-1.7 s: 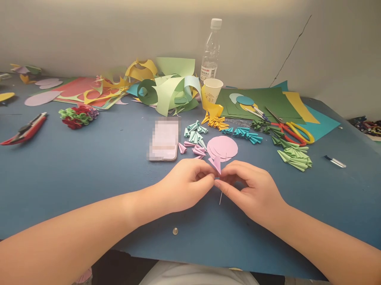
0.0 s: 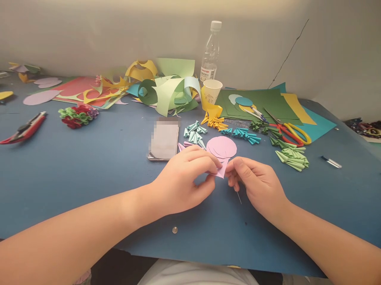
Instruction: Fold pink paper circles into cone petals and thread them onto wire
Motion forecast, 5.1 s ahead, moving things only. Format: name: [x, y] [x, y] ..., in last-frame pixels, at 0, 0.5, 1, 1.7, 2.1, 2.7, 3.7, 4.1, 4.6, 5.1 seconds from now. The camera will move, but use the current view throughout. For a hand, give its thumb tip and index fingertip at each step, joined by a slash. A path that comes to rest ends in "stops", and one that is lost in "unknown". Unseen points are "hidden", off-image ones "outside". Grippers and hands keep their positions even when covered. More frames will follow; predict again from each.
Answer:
pink-lilac paper piece: [220, 168] [218, 168] [213, 170] [219, 169] [220, 171] [220, 172] [214, 165] [214, 167] [214, 170] [213, 172]
thin metal wire needle: [238, 193] [234, 192] [232, 191] [231, 192] [238, 197] [240, 200] [213, 193] [206, 197] [205, 196] [203, 197]
left hand: [209, 175]/[218, 182] [221, 177]/[211, 172] [223, 170]/[207, 166] [227, 172]/[220, 169] [229, 178]/[214, 180] [231, 189]/[217, 178] [229, 172]/[230, 178] [230, 178]/[226, 176] [230, 182]/[223, 185] [227, 183]/[222, 188]
right hand: [232, 159]/[225, 175] [228, 166]/[226, 175] [227, 170]/[225, 178] [225, 172]/[223, 177] [228, 173]/[226, 180] [228, 176]/[226, 182] [218, 179]/[226, 171] [225, 174]/[224, 178] [228, 178]/[229, 180] [224, 179]/[225, 182]

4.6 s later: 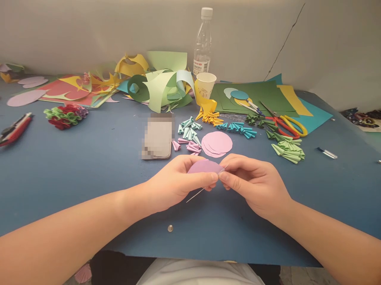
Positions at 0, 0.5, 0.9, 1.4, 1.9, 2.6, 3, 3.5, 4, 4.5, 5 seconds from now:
left hand: [222, 179]/[216, 182] [221, 180]/[215, 185] [221, 179]/[214, 186] [223, 185]/[217, 186] [224, 184]/[216, 185] [220, 177]/[209, 181] [219, 176]/[209, 181] [223, 183]/[213, 183] [227, 187]/[216, 188] [222, 177]/[217, 181] [220, 173]/[215, 180]
right hand: [220, 174]/[221, 176] [217, 176]/[218, 178] [217, 176]/[219, 180] [220, 179]/[226, 185] [219, 178]/[227, 184] [217, 174]/[221, 176] [216, 173]/[218, 175] [218, 174]/[223, 180] [221, 180]/[231, 183] [219, 173]/[222, 178] [220, 167]/[220, 176]

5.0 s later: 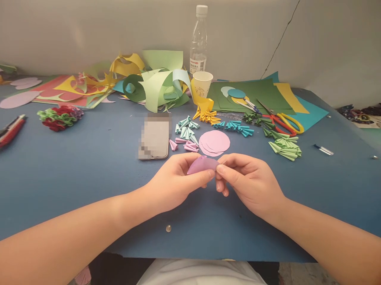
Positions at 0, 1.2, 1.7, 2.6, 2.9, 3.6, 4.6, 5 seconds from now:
left hand: [217, 173]/[212, 179] [220, 175]/[214, 184] [217, 170]/[212, 176] [215, 172]/[205, 180] [218, 174]/[209, 183] [216, 172]/[207, 181] [209, 175]/[207, 182] [206, 177]/[207, 184]
right hand: [216, 167]/[217, 175] [215, 174]/[225, 181] [215, 169]/[217, 175] [214, 169]/[218, 176] [215, 171]/[220, 179] [215, 169]/[216, 174] [210, 176]/[215, 174] [211, 171]/[213, 174]

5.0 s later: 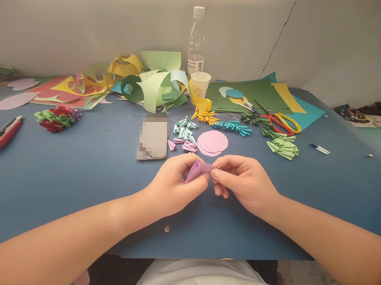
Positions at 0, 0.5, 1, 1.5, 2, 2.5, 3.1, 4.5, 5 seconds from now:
left hand: [204, 177]/[205, 184] [210, 175]/[208, 182] [215, 177]/[208, 185] [213, 177]/[208, 183] [211, 176]/[210, 183] [210, 169]/[205, 177] [214, 172]/[205, 180] [217, 181]/[209, 184] [213, 177]/[208, 182]
right hand: [209, 171]/[211, 174] [211, 174]/[216, 177] [213, 177]/[223, 183] [213, 172]/[219, 178] [210, 175]/[221, 180] [209, 171]/[213, 175] [211, 170]/[214, 174] [212, 174]/[227, 182] [211, 172]/[217, 176]

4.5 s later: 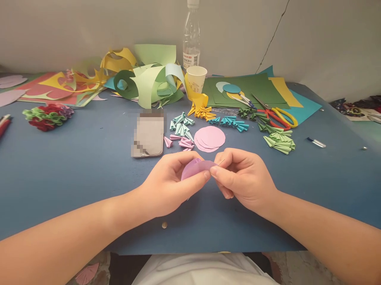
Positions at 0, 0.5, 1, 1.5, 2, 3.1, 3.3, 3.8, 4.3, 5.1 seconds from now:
pink-lilac paper piece: [197, 167] [197, 166] [199, 164] [200, 161] [198, 158] [198, 156] [197, 157] [198, 160] [197, 158] [198, 162]
left hand: [213, 176]/[206, 179] [209, 173]/[205, 178] [213, 174]/[203, 176] [211, 174]/[201, 175] [210, 168]/[207, 176] [210, 166]/[211, 174] [209, 167]/[205, 175] [212, 168]/[202, 174] [211, 165]/[205, 173] [213, 175]/[206, 173]
right hand: [208, 170]/[223, 177] [208, 167]/[213, 171] [210, 162]/[219, 170] [209, 164]/[219, 170] [206, 170]/[212, 170] [208, 165]/[211, 165] [208, 164]/[210, 169] [210, 162]/[220, 172] [207, 163]/[211, 165] [208, 166]/[220, 174]

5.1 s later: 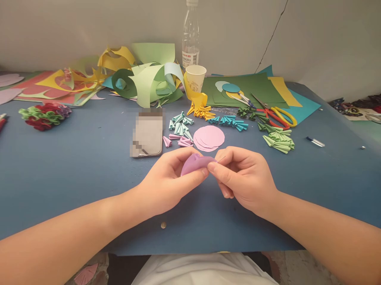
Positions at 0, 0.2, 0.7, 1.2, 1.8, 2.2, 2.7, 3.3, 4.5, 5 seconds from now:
left hand: [212, 175]/[204, 173] [214, 174]/[204, 173] [211, 168]/[203, 169] [214, 171]/[204, 175] [210, 165]/[201, 172] [210, 167]/[199, 174] [212, 169]/[207, 174] [211, 170]/[201, 169] [213, 171]/[203, 177] [210, 168]/[205, 175]
right hand: [207, 166]/[219, 174] [207, 164]/[220, 173] [207, 161]/[212, 169] [208, 166]/[220, 174] [211, 160]/[215, 165] [209, 160]/[213, 166] [208, 161]/[210, 166] [205, 164]/[209, 167] [207, 168]/[212, 169] [208, 168]/[214, 171]

